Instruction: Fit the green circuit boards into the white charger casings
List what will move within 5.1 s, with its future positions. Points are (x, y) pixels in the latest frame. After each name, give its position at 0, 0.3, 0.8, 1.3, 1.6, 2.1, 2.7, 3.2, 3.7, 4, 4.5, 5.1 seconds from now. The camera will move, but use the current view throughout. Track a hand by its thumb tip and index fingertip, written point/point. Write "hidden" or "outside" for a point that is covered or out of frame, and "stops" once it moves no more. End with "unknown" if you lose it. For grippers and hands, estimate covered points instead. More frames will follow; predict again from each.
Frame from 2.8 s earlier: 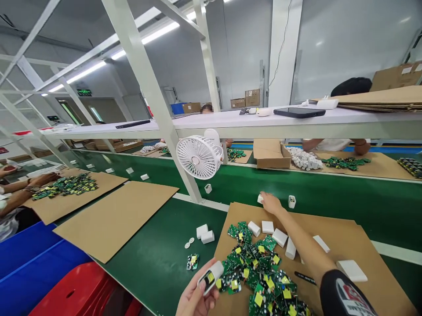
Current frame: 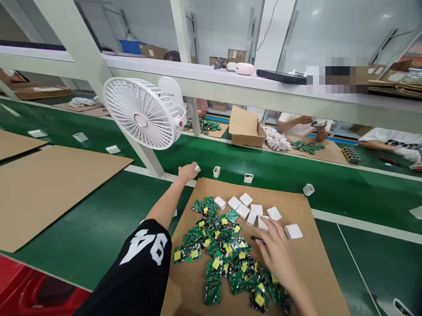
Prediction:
white charger casing: (196, 169) (196, 190) (233, 272) (249, 259) (258, 252) (238, 261) (235, 292) (236, 304) (234, 275) (222, 289) (231, 289) (236, 230)
green circuit board: hidden hidden (248, 264) (293, 280) (291, 268) (263, 270) outside outside (245, 285) (223, 295) (230, 287) hidden
left hand: (201, 171)/(198, 167) (197, 194)/(198, 185) (229, 271)/(234, 247) unknown
right hand: (260, 240)/(252, 232) (241, 231)/(233, 225) (248, 272)/(248, 250) (307, 293)/(291, 261) (301, 275)/(294, 251) (267, 284)/(270, 253) outside/(269, 308) outside/(268, 312) (243, 308)/(249, 267) (221, 311)/(219, 248) (231, 281)/(225, 266) (275, 249)/(273, 245)

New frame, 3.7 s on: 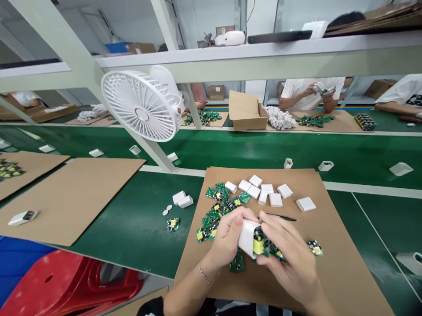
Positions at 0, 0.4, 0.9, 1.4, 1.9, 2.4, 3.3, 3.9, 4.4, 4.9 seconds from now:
white charger casing: (249, 238) (241, 249) (249, 251) (248, 204) (248, 201) (254, 188) (266, 165) stops
green circuit board: (260, 241) (242, 255) (248, 250) hidden hidden hidden hidden hidden hidden hidden
white charger casing: (172, 157) (172, 157) (172, 157) (172, 157) (172, 157) (172, 157) (185, 251) hidden (216, 199) (245, 183)
green circuit board: hidden hidden hidden hidden hidden hidden (247, 213) (250, 243) (283, 224) (270, 223)
left hand: (243, 214)/(256, 228) (234, 228)/(237, 235) (242, 259)/(253, 236) (240, 189)/(252, 194) (241, 187)/(252, 192) unknown
right hand: (260, 260)/(261, 226) (242, 265)/(233, 220) (248, 245)/(241, 235) (288, 219)/(285, 217) (287, 221)/(284, 219) (285, 222)/(284, 218) (251, 216)/(246, 215) (248, 261)/(249, 234) (292, 235)/(284, 210) (269, 238)/(279, 213)

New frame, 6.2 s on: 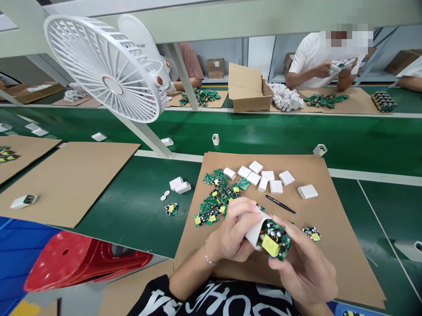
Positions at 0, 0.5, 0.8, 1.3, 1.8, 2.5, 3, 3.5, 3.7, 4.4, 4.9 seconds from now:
white charger casing: (257, 230) (257, 229) (258, 245) (178, 222) (120, 161) (213, 125) (240, 137) stops
green circuit board: (275, 240) (265, 231) (263, 244) hidden hidden hidden hidden hidden hidden hidden hidden
white charger casing: (167, 141) (167, 141) (167, 141) (167, 141) (188, 146) (222, 166) (222, 166) (214, 169) (209, 197) (239, 253) (243, 258)
green circuit board: hidden hidden hidden hidden hidden hidden hidden hidden hidden (289, 254) (271, 273)
left hand: (258, 244)/(265, 217) (256, 240)/(261, 211) (255, 248)/(266, 230) (188, 230)/(186, 213) (148, 170)/(164, 168) (223, 132)/(220, 127) (227, 158)/(232, 151) (218, 174)/(217, 166) (210, 206)/(215, 191) (244, 278)/(257, 235) (247, 274)/(254, 244)
right hand: (267, 260)/(287, 231) (261, 242)/(271, 216) (262, 239)/(245, 220) (212, 184)/(214, 181) (192, 151)/(192, 147) (277, 174)/(272, 168) (286, 207)/(283, 206) (249, 187)/(238, 184) (243, 186)/(236, 181) (298, 280)/(289, 229) (270, 300)/(282, 254)

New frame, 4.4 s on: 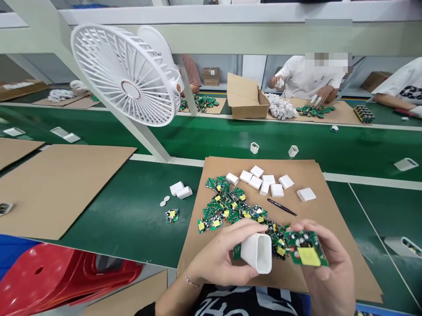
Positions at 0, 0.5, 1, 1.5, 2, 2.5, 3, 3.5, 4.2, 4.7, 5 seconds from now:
white charger casing: (256, 252) (261, 256) (265, 255) (270, 263) (273, 266) (273, 257) (274, 253) (279, 261) (275, 250) (274, 249) (266, 245)
green circuit board: (306, 248) (293, 266) (292, 262) (298, 269) (300, 272) (301, 261) (300, 255) (305, 264) (295, 252) (282, 250) (274, 245)
left hand: (262, 276)/(272, 233) (264, 273)/(273, 241) (272, 274)/(279, 243) (282, 288)/(284, 248) (282, 287)/(289, 253) (283, 278)/(284, 243) (288, 273)/(286, 241) (295, 292)/(291, 246) (289, 276)/(290, 238) (281, 261)/(284, 238) (273, 262)/(275, 233)
right hand: (318, 270)/(303, 225) (293, 292)/(301, 248) (289, 283)/(302, 245) (296, 289)/(304, 250) (298, 295)/(307, 254) (299, 278)/(306, 243) (298, 267)/(305, 238) (307, 289)/(313, 246) (291, 274)/(297, 237) (286, 248)/(266, 221) (287, 248)/(283, 240)

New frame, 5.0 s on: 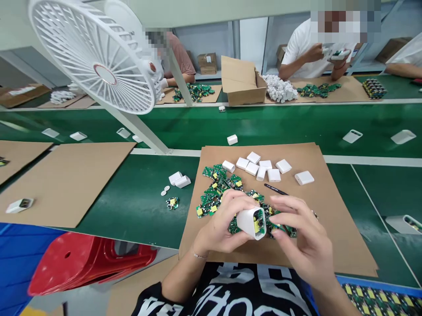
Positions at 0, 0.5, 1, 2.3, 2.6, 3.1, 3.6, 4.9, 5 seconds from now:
white charger casing: (251, 222) (223, 214) (218, 189) hidden hidden hidden (240, 256) (221, 219) (214, 204)
green circuit board: (258, 222) (285, 221) hidden hidden hidden hidden hidden hidden hidden
white charger casing: (232, 140) (232, 140) (252, 133) (253, 157) stops
green circuit board: hidden hidden hidden (296, 262) (281, 256) (275, 250) (275, 254) hidden hidden
left hand: (258, 237)/(260, 211) (227, 224)/(228, 198) (209, 196)/(221, 187) (260, 282)/(260, 230) (258, 275)/(261, 228) (256, 265)/(261, 223) (258, 270)/(259, 223) (223, 219)/(229, 197) (205, 193)/(222, 187)
right hand: (273, 225)/(267, 216) (294, 228)/(297, 216) (252, 149)/(248, 142) (306, 287)/(305, 237) (281, 277)/(292, 237) (273, 266)/(285, 237) (277, 267)/(284, 238) (267, 207)/(265, 196) (278, 195)/(278, 191)

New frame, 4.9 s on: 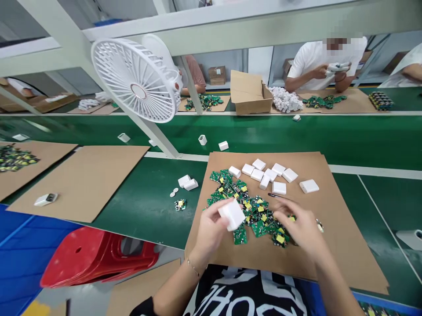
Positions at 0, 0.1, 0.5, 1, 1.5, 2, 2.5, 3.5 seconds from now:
white charger casing: (232, 214) (224, 203) (224, 190) (226, 134) stops
white charger casing: (224, 146) (224, 146) (224, 146) (242, 133) (246, 131) (196, 202) (201, 218) (230, 223)
green circuit board: hidden hidden hidden hidden hidden (247, 189) (256, 227) (264, 228)
left hand: (230, 219)/(235, 200) (214, 195)/(229, 191) (217, 185)/(228, 189) (230, 133)/(228, 130) (252, 159)/(252, 154) (225, 208)/(223, 198) (253, 225)/(250, 214) (240, 224)/(248, 227)
right hand: (271, 212)/(269, 203) (282, 202)/(282, 199) (287, 202)/(288, 202) (241, 147)/(240, 142) (252, 149)/(252, 143) (245, 189)/(248, 188) (260, 250)/(258, 218) (260, 248)/(263, 212)

